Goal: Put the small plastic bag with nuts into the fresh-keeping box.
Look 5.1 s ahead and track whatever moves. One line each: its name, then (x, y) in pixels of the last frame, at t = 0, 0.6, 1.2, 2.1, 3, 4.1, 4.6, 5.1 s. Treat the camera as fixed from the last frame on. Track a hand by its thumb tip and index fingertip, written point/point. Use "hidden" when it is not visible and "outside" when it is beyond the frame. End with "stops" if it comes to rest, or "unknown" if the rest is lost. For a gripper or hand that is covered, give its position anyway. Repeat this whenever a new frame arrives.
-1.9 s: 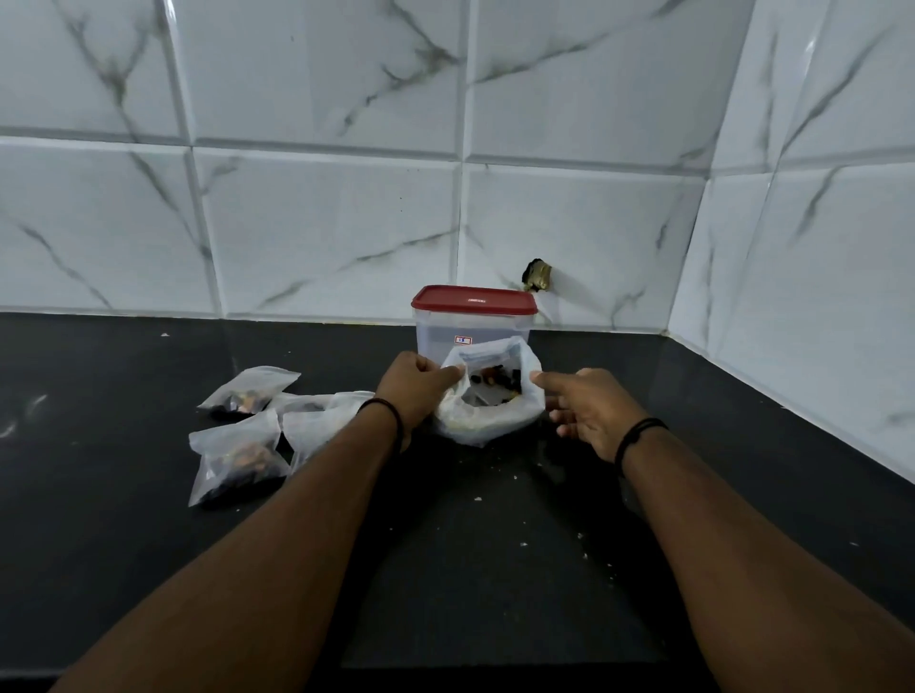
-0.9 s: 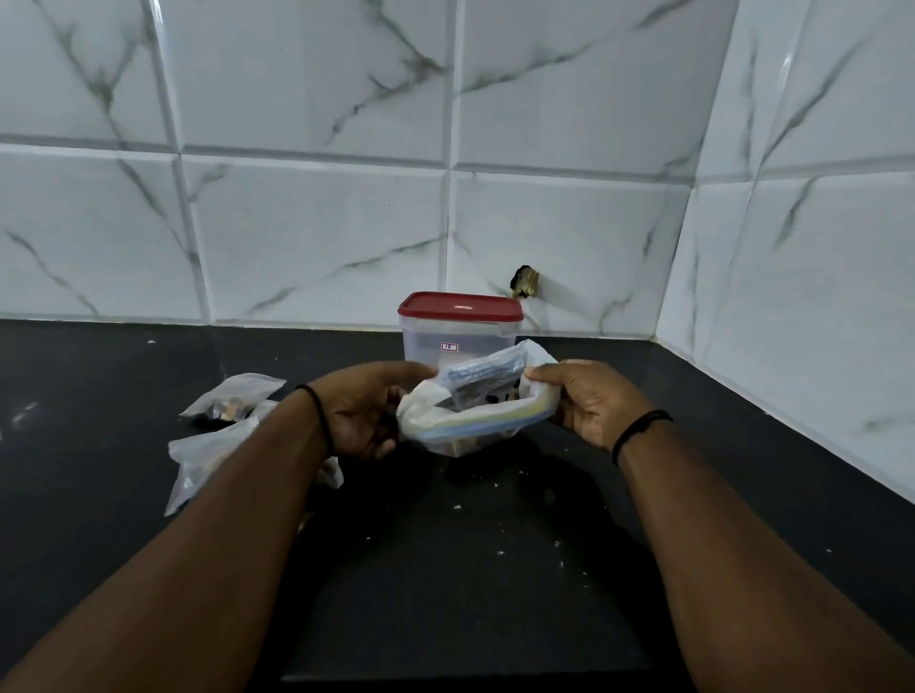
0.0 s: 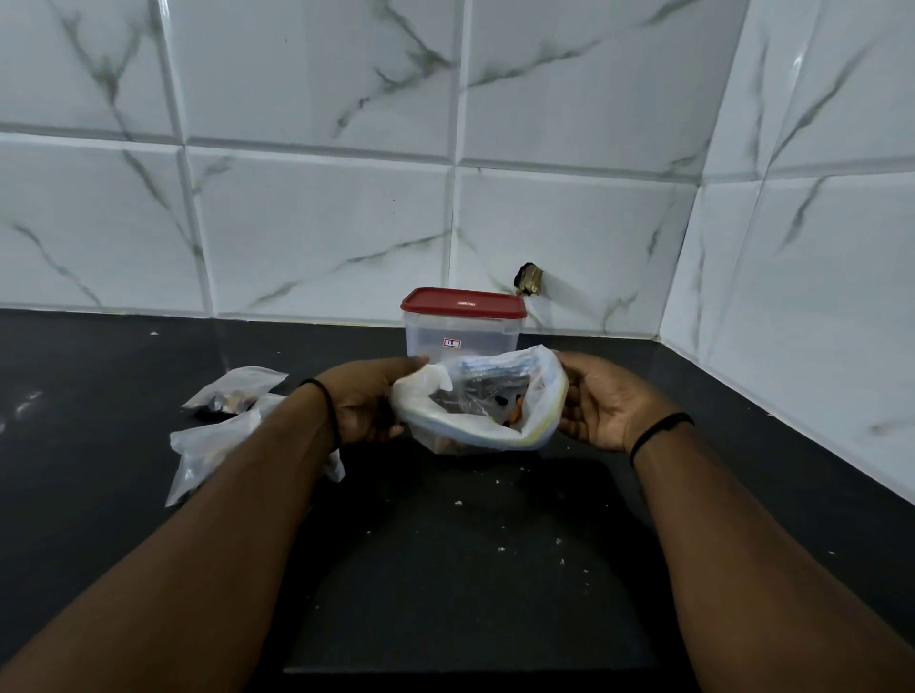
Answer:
large blue-zip plastic bag of nuts: (480, 403) (490, 410) (481, 397) (478, 392) (476, 380) (494, 411) (475, 401) (478, 379)
left hand: (429, 365)/(430, 389) (425, 398)/(437, 383) (433, 358)/(422, 376) (379, 369)/(368, 365) (420, 381)/(392, 349) (453, 380)/(458, 390) (425, 343)/(391, 351) (418, 359)/(428, 372)
right hand: (541, 353)/(533, 380) (533, 392)/(526, 385) (533, 358)/(532, 374) (571, 376)/(576, 373) (546, 393)/(575, 370) (538, 349)/(513, 363) (544, 337)/(564, 357) (545, 368)/(543, 365)

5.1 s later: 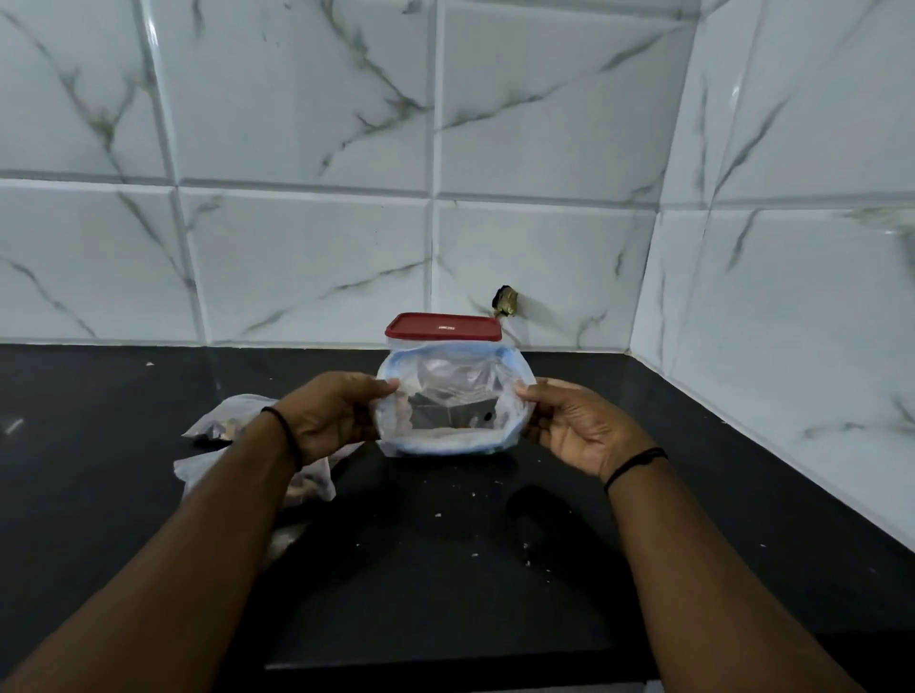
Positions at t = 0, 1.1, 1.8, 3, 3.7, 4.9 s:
large blue-zip plastic bag of nuts: (453, 402) (470, 396) (455, 396) (471, 386) (466, 383) (475, 372)
left hand: (399, 387)/(409, 397) (417, 352)/(419, 372) (367, 344)/(366, 343) (395, 347)/(390, 319) (409, 322)/(400, 332) (405, 320)/(394, 329)
right hand: (513, 390)/(511, 387) (521, 347)/(535, 365) (557, 328)/(546, 311) (570, 350)/(571, 341) (549, 327)/(554, 349) (557, 320)/(575, 329)

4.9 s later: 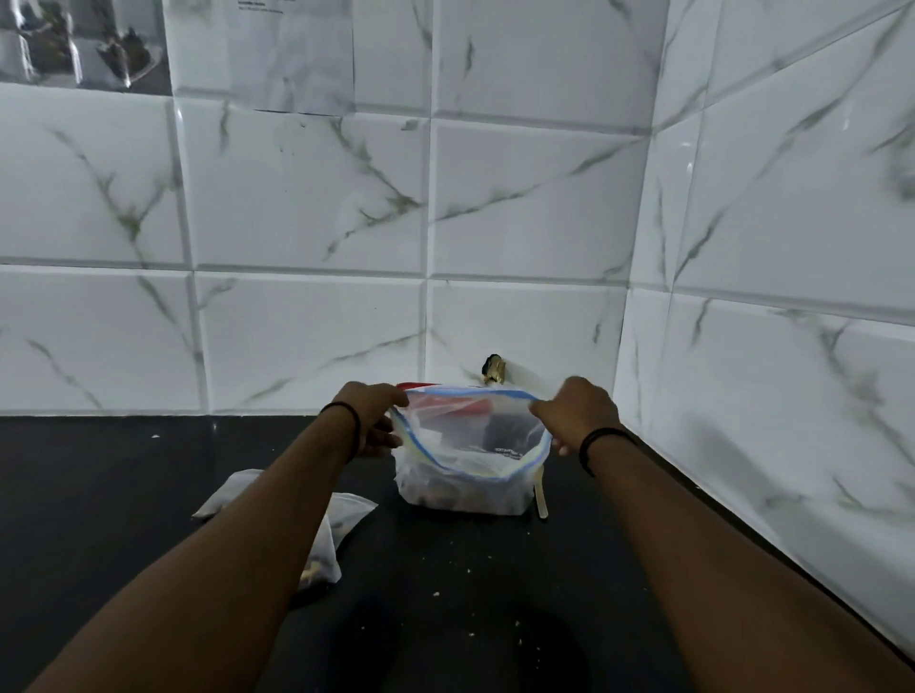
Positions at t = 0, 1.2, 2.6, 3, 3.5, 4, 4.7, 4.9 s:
large blue-zip plastic bag of nuts: (467, 453) (468, 462) (478, 463) (489, 461) (472, 460) (470, 453) (455, 449) (454, 450)
left hand: (405, 406)/(395, 414) (396, 397)/(388, 392) (411, 495)/(404, 492) (450, 427)/(441, 405) (547, 416)/(536, 399) (535, 380)/(528, 368) (374, 349)/(347, 368) (362, 365)/(348, 390)
right hand: (540, 404)/(555, 411) (509, 384)/(530, 367) (431, 384)/(448, 360) (569, 471)/(579, 455) (551, 500)/(544, 454) (513, 509)/(523, 490) (527, 375)/(534, 403) (528, 357)/(534, 391)

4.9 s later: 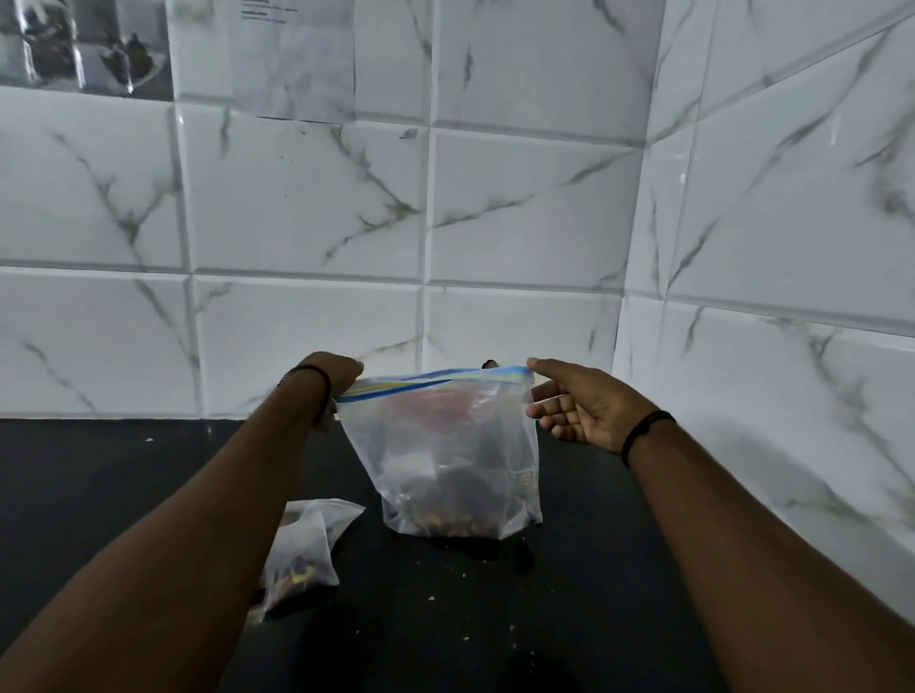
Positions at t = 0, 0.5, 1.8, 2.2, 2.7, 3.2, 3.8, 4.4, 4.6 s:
large blue-zip plastic bag of nuts: (450, 454) (459, 457) (466, 468) (465, 466) (464, 458) (466, 453) (463, 461) stops
left hand: (360, 369)/(345, 393) (371, 375)/(373, 386) (427, 388)/(427, 406) (405, 408)/(412, 399) (386, 380)/(379, 392) (429, 377)/(417, 392) (394, 392)/(392, 377) (409, 377)/(393, 388) (408, 380)/(408, 387)
right hand: (524, 362)/(530, 396) (533, 382)/(540, 396) (513, 385)/(518, 399) (538, 383)/(538, 377) (542, 374)/(549, 395) (516, 385)/(522, 393) (547, 383)/(549, 386) (563, 373)/(572, 371) (556, 379)/(567, 380)

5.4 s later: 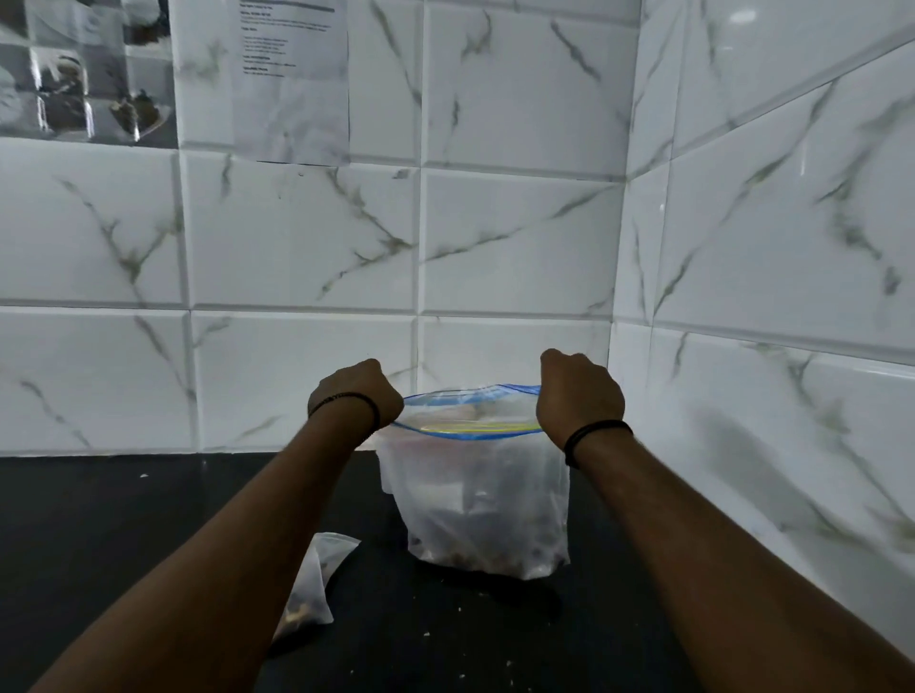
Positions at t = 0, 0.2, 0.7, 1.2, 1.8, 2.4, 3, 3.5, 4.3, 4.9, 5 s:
large blue-zip plastic bag of nuts: (476, 483) (473, 488) (475, 484) (472, 483) (452, 479) (448, 487) (437, 489) (452, 486) (464, 453) (457, 461) (452, 470)
left hand: (378, 399)/(378, 394) (380, 403)/(384, 408) (372, 403)/(385, 408) (365, 390)/(375, 395) (344, 376)/(347, 385) (407, 342)/(386, 365) (494, 383)/(489, 383) (508, 374)/(501, 371) (362, 351)/(375, 359) (364, 371)/(365, 381) (370, 382)/(363, 397)
right hand: (565, 388)/(556, 381) (511, 404)/(542, 407) (548, 380)/(549, 381) (545, 385)/(541, 379) (514, 407)/(535, 436) (528, 398)/(542, 383) (514, 440)/(511, 429) (520, 388)/(521, 382) (574, 372)/(561, 377) (558, 391)/(552, 400) (553, 404)/(551, 421)

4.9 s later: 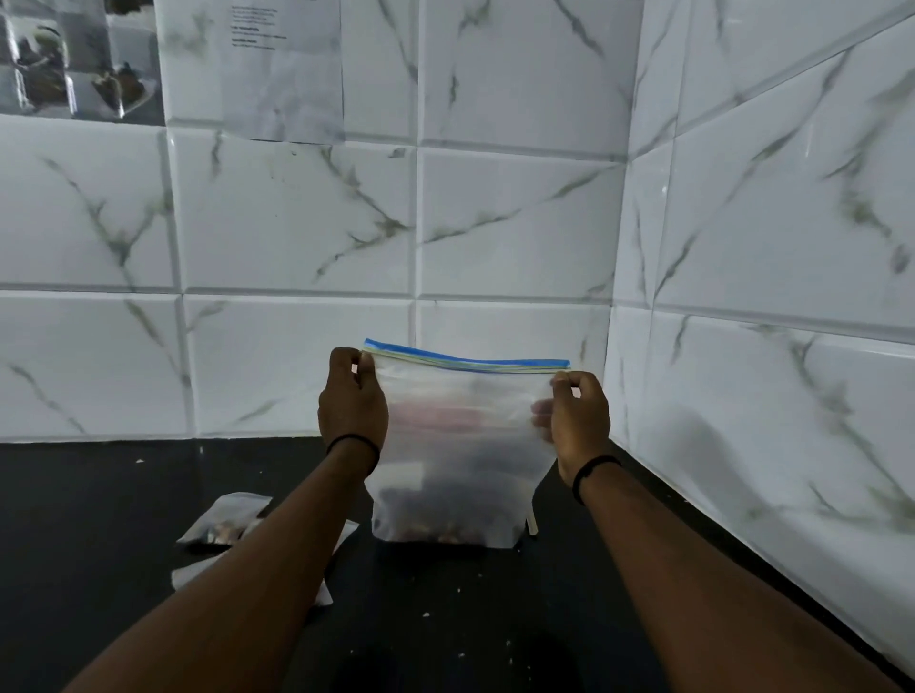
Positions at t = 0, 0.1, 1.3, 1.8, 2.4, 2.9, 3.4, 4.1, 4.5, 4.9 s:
large blue-zip plastic bag of nuts: (456, 446) (451, 454) (445, 473) (440, 486) (458, 453) (453, 504) (443, 522) (455, 550) (448, 539) (446, 524)
left hand: (361, 354)/(362, 365) (367, 366)/(360, 382) (347, 391)/(345, 380) (387, 442)/(360, 435) (401, 385)/(383, 391) (374, 453)/(366, 448) (430, 470)/(425, 461) (416, 560)/(416, 542) (404, 517)/(403, 522) (407, 488)/(408, 495)
right hand: (558, 375)/(552, 384) (553, 388)/(550, 405) (539, 403)/(535, 398) (515, 454)/(526, 440) (518, 419)/(527, 413) (528, 480)/(532, 471) (477, 532)/(476, 497) (498, 558)/(516, 557) (493, 519)/(494, 526) (492, 501)/(492, 516)

